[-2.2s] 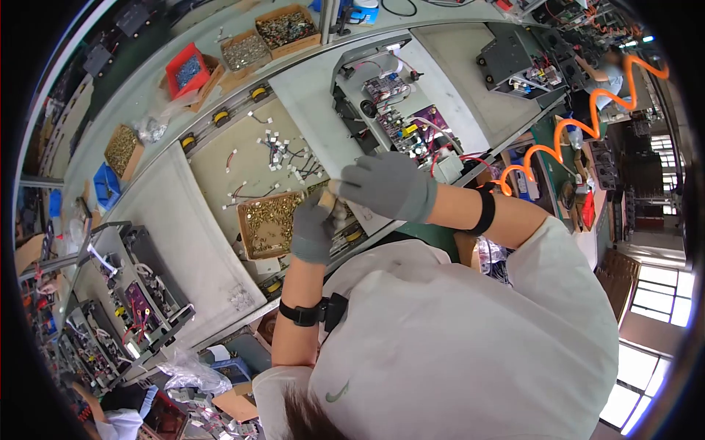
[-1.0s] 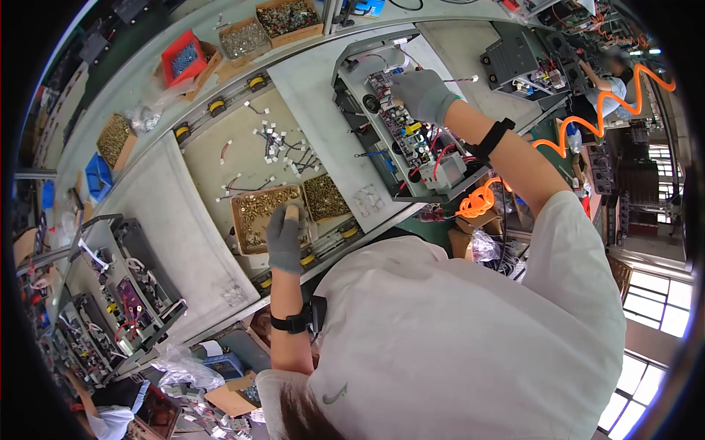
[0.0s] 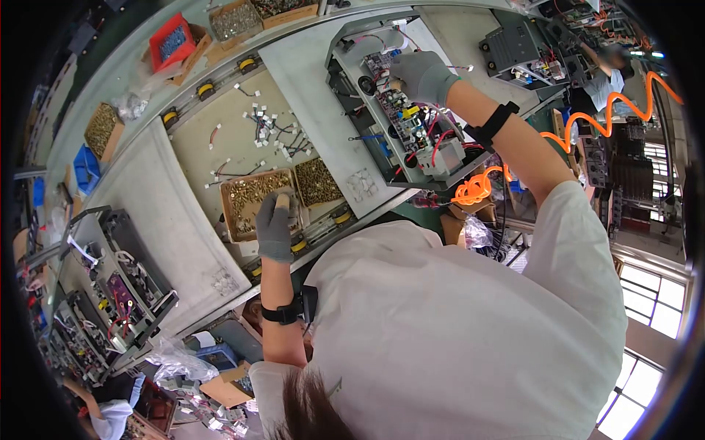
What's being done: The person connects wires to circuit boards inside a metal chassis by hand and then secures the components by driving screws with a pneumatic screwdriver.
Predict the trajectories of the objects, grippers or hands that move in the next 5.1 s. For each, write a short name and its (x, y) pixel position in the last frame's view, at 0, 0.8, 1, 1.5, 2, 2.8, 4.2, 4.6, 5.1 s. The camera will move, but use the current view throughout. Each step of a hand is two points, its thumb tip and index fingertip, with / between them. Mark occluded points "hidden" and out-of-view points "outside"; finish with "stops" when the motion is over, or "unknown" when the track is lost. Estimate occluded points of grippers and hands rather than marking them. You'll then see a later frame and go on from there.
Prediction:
open metal chassis with circuit boards: (399, 106) (399, 106) (399, 106) (399, 106) (402, 108) (349, 123) (340, 130) stops
twisted multicoloured wire with white connector: (455, 67) (455, 67) (455, 67) (455, 67) (428, 93) (373, 122) (361, 119) (364, 125) (355, 124)
left hand: (282, 197)/(290, 192) (286, 191)/(295, 187) (294, 185)/(301, 181) (371, 182)/(367, 181) (399, 193)/(402, 187) (325, 212)/(333, 198) (317, 213)/(326, 208) stops
right hand: (403, 84)/(397, 79) (392, 78)/(389, 69) (390, 80)/(387, 68) (394, 71)/(392, 65) (465, 117)/(461, 112) (403, 152)/(394, 143) (394, 151)/(389, 143) (397, 152)/(391, 146) (392, 150)/(389, 143)

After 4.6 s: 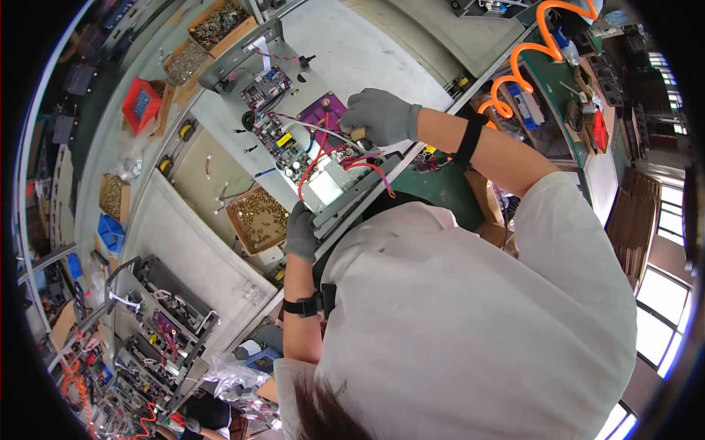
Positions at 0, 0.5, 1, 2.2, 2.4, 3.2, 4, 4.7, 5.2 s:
open metal chassis with circuit boards: (293, 130) (292, 130) (292, 131) (292, 137) (293, 138) (294, 127) (341, 76) (350, 77) (354, 77)
twisted multicoloured wire with white connector: (305, 120) (304, 120) (300, 115) (299, 123) (300, 126) (341, 68) stops
left hand: (308, 212)/(315, 198) (309, 213)/(315, 199) (309, 216)/(316, 204) (306, 224)/(308, 198) (307, 221)/(308, 196) (318, 207)/(317, 200) (228, 190)/(220, 189) (187, 194)/(178, 189) (184, 193)/(179, 187)
right hand: (357, 131)/(348, 127) (354, 130)/(349, 124) (355, 132)/(352, 125) (351, 134)/(352, 122) (353, 135)/(349, 126) (364, 172)/(354, 160) (420, 115)/(422, 113) (417, 115)/(424, 119) (415, 119)/(421, 118)

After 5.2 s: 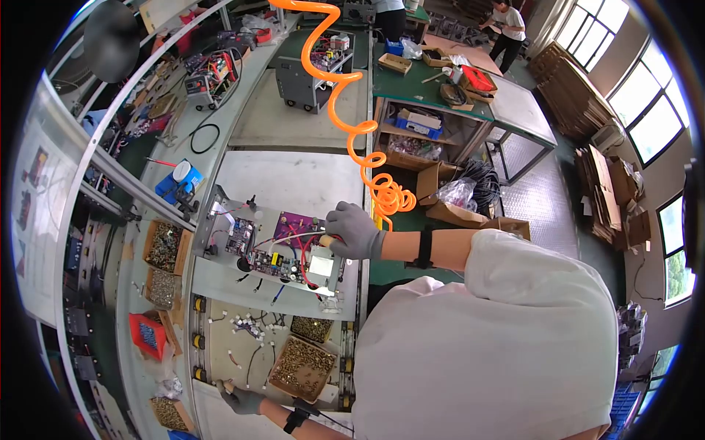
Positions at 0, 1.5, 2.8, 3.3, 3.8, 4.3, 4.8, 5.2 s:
open metal chassis with circuit boards: (275, 244) (262, 266) (274, 252) (275, 251) (279, 250) (276, 251) stops
left hand: (228, 386)/(221, 383) (323, 296)/(286, 282) (320, 283)/(307, 267) (320, 284)/(306, 266) (319, 280)/(309, 272) (319, 282)/(305, 266) stops
right hand: (330, 242)/(335, 237) (276, 250)/(278, 247) (310, 246)/(318, 239) (308, 246)/(316, 238) (316, 242)/(319, 238) (309, 240)/(303, 236) (305, 242)/(300, 243) (307, 241)/(299, 242)

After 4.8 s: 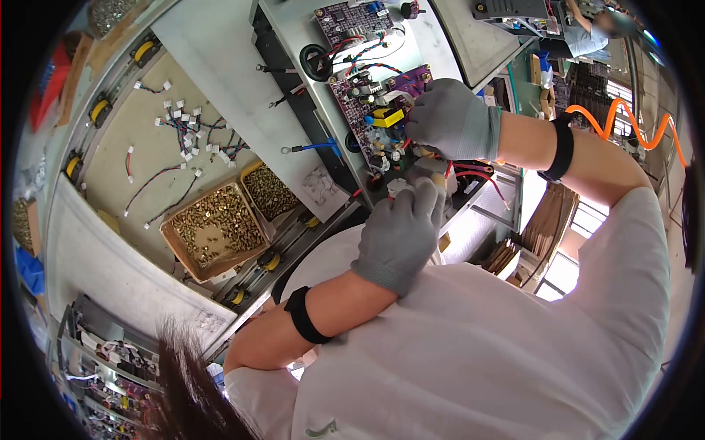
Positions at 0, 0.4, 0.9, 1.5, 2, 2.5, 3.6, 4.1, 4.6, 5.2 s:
open metal chassis with circuit boards: (380, 97) (378, 99) (378, 99) (378, 100) (382, 100) (377, 91) (400, 91) (375, 94) stops
thin dark lead with small white plug: hidden hidden hidden hidden (456, 119) (450, 155) hidden hidden hidden hidden
left hand: (419, 212)/(431, 180) (418, 214)/(432, 177) (420, 215)/(431, 182) (420, 214)/(427, 186) (416, 218)/(430, 181) (438, 219)/(428, 183) (401, 148)/(371, 125) (348, 148)/(318, 124) (346, 146)/(321, 122) (344, 145)/(319, 121)
right hand: (429, 137)/(424, 130) (434, 139)/(433, 134) (426, 145)/(416, 136) (432, 137)/(426, 129) (449, 138)/(445, 126) (459, 161)/(454, 144) (424, 153)/(420, 142) (420, 150)/(419, 142) (417, 154)/(418, 146) (410, 151)/(410, 141)

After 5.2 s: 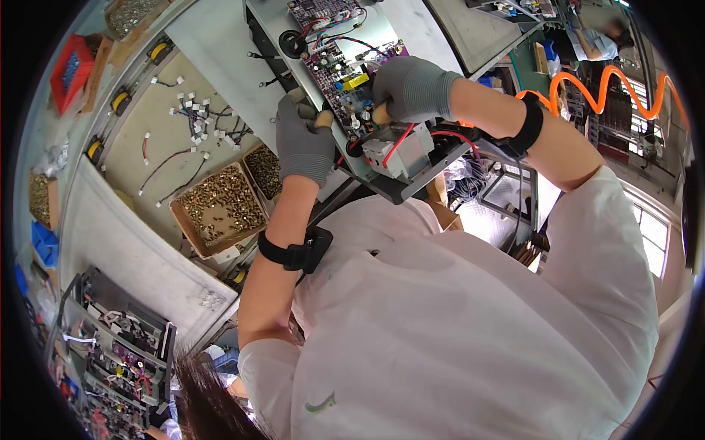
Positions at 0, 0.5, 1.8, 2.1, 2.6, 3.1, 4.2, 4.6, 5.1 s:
open metal chassis with circuit boards: (350, 70) (356, 71) (350, 67) (347, 69) (328, 78) (284, 98) (273, 94) (274, 94) (272, 88)
light grey pallet board: (314, 66) (314, 66) (314, 66) (314, 66) (277, 72) (256, 102) (266, 86) stops
left hand: (325, 114)/(302, 95) (360, 165)/(332, 148) (284, 74)/(269, 65) (291, 80)/(288, 75) (342, 52)/(324, 50) (210, 112)/(197, 93) (277, 109)/(261, 96) (284, 82)/(274, 81) (280, 73)/(270, 78)
right hand: (385, 114)/(388, 106) (464, 74)/(465, 62) (449, 108)/(427, 115) (477, 123)/(453, 120) (423, 142)/(435, 98) (373, 145)/(398, 90) (384, 88)/(392, 49) (383, 88)/(393, 51) (384, 80)/(391, 47)

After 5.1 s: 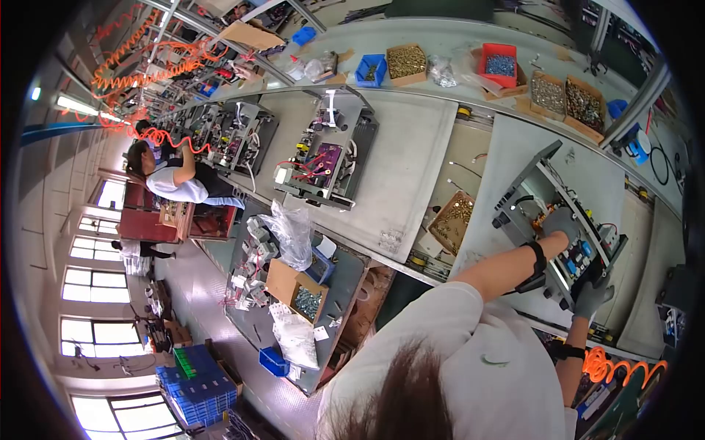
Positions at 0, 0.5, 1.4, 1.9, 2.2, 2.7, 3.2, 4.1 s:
left hand: (573, 224)/(567, 220) (568, 239)/(565, 233) (565, 224)/(567, 218) (568, 219)/(562, 213) (568, 224)/(561, 213) (577, 217)/(568, 206) (575, 225)/(568, 213) (567, 221)/(559, 214)

